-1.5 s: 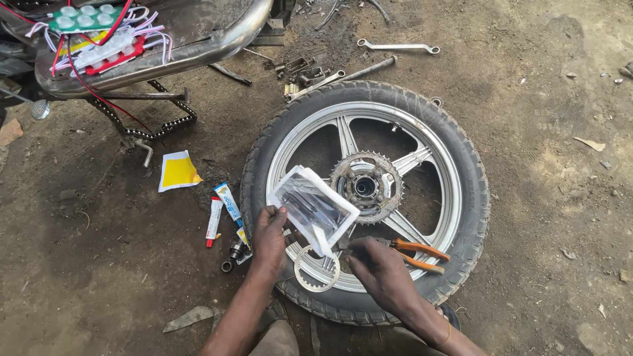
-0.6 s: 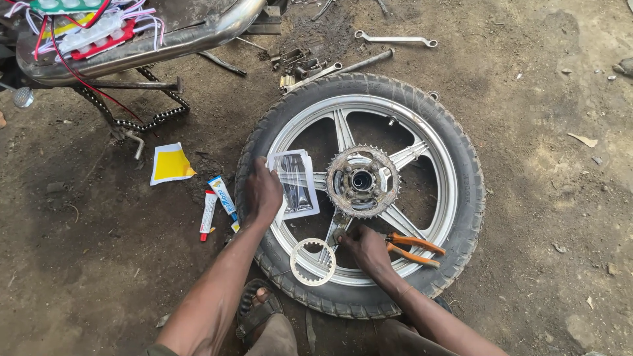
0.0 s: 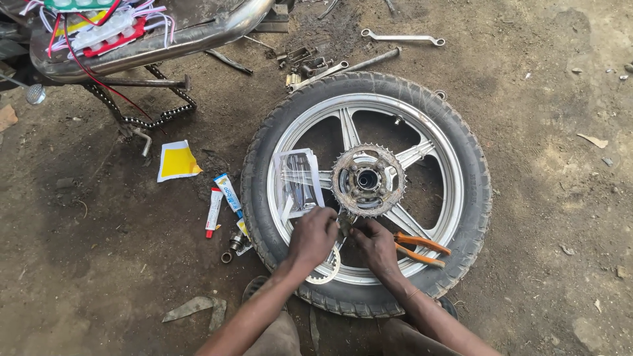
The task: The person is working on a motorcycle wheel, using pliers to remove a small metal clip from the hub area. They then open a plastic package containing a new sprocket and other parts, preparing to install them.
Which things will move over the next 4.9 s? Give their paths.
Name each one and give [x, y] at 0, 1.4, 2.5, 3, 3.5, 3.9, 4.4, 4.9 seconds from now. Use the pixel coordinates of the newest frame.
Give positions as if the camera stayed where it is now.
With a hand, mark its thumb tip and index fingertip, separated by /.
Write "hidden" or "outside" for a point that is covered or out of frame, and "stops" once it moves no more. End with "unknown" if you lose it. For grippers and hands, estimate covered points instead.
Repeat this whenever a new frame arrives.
small metal lock plate: [345, 226] [361, 254] [354, 196] stops
left hand: [336, 226]/[338, 221] [366, 251]/[356, 260] [343, 195]/[345, 202] [343, 194]/[344, 201] [345, 191]/[338, 201] [349, 189]/[340, 196] stops
right hand: [352, 232]/[352, 230] [365, 252]/[369, 254] [358, 198]/[362, 204] [360, 199]/[362, 204] [358, 197]/[363, 206] [368, 205]/[365, 206] [365, 213]/[363, 209] [363, 214]/[352, 195]

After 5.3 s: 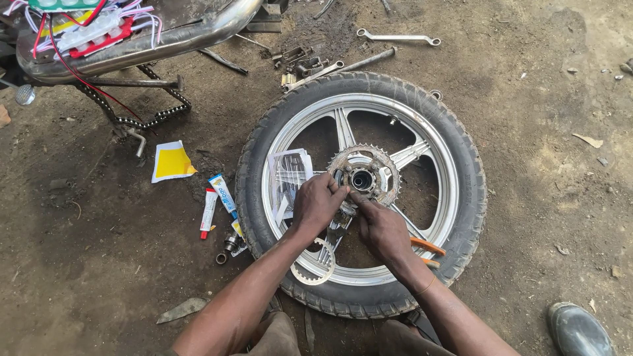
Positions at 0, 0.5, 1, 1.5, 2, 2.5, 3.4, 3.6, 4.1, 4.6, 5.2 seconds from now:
small metal lock plate: hidden hidden [339, 231] [358, 237] [372, 205] [378, 198] [374, 196] stops
left hand: [346, 189]/[335, 196] [336, 189]/[327, 201] [324, 235]/[329, 228] [355, 221]/[350, 247] [361, 205]/[362, 203] [367, 196]/[369, 196] [374, 211]/[367, 197] [375, 213]/[366, 197] [377, 221]/[370, 195] [378, 222]/[374, 196] [345, 207]/[347, 201]
right hand: [360, 213]/[350, 194] [369, 217]/[362, 207] [343, 235]/[353, 234] [367, 249]/[368, 248] [377, 208]/[381, 202] [376, 186]/[381, 183] [378, 188]/[378, 183] [379, 189]/[378, 183] [378, 194]/[376, 188] [377, 192]/[377, 189] [385, 195]/[385, 191]

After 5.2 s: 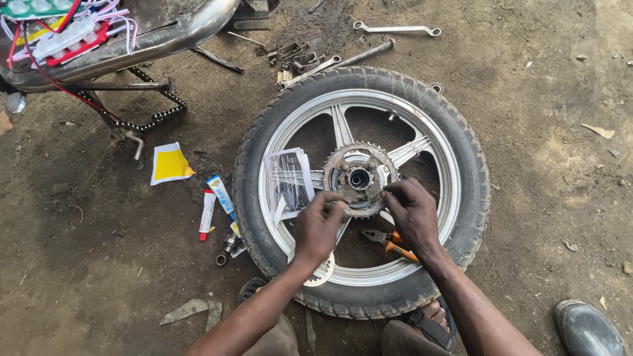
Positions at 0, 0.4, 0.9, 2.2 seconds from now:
small metal lock plate: hidden hidden [336, 236] [346, 165]
left hand: [341, 207]/[343, 201] [338, 227]/[338, 212] [337, 227]/[343, 231] [343, 166]/[342, 173]
right hand: [383, 194]/[383, 190] [351, 249]/[351, 246] [348, 242]/[347, 240] [349, 169]/[353, 166]

